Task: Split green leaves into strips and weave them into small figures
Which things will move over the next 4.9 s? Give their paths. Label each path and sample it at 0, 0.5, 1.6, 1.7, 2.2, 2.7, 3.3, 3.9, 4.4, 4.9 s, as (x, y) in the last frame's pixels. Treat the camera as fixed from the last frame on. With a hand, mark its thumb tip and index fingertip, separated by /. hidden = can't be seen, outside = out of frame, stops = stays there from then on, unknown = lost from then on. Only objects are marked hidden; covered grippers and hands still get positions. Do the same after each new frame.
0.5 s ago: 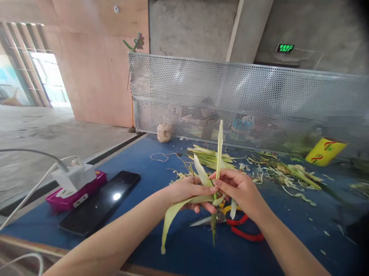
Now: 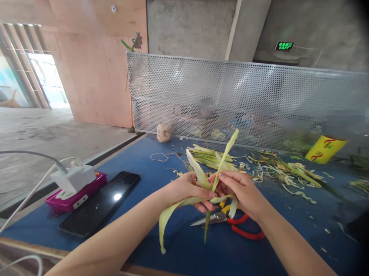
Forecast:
partly woven green leaf figure: (210, 196) (209, 196) (213, 194) (212, 193) (210, 190) (208, 187) (209, 189) (211, 192) (211, 192) (215, 199)
left hand: (220, 199)/(219, 190) (219, 199)/(212, 175) (215, 193)/(207, 168) (216, 194)/(208, 169) (216, 194)/(204, 169) (211, 192)/(203, 169) (215, 188)/(204, 165) (219, 189)/(203, 163) (215, 187)/(202, 156) (220, 199)/(207, 161)
right hand: (216, 175)/(208, 181) (213, 189)/(216, 190) (216, 190)/(217, 184) (216, 190)/(217, 184) (213, 187)/(214, 185) (216, 185)/(214, 185) (214, 177)/(214, 183) (220, 167)/(221, 173) (228, 164)/(231, 175) (234, 163)/(239, 173)

